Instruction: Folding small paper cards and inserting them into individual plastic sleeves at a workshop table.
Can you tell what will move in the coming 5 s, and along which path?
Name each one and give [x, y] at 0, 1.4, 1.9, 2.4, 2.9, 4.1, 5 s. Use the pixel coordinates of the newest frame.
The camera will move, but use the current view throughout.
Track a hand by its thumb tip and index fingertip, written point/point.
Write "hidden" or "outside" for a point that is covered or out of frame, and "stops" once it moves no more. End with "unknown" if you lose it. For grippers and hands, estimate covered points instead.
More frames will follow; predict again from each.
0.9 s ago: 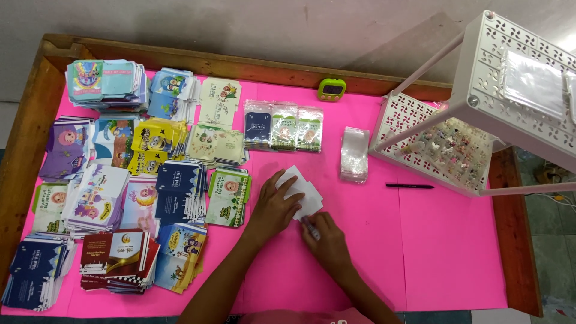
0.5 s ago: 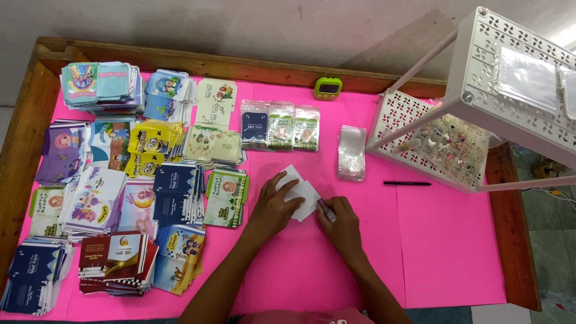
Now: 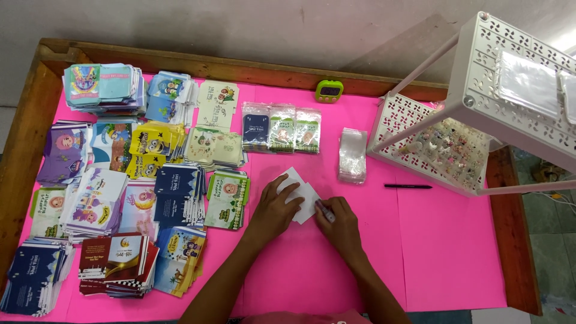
small pen-like glue stick: [326, 212] [316, 227] [319, 197] [316, 194] [324, 216] [316, 193] [326, 210]
right hand: [317, 208]/[322, 205] [307, 223]/[310, 219] [311, 194]/[315, 191] [309, 192]/[313, 188] [315, 214]/[321, 210] [307, 191]/[312, 187] [318, 209]/[322, 205]

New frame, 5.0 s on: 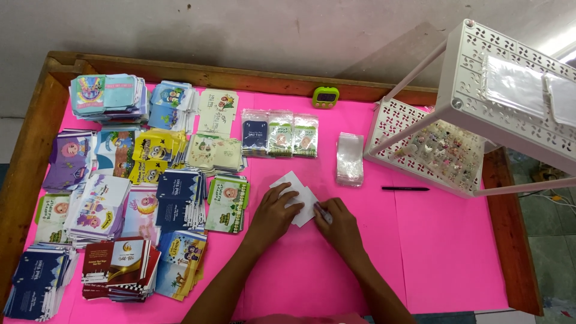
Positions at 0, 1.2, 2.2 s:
right hand: [316, 212]/[320, 208] [310, 201]/[314, 198] [315, 211]/[320, 209]

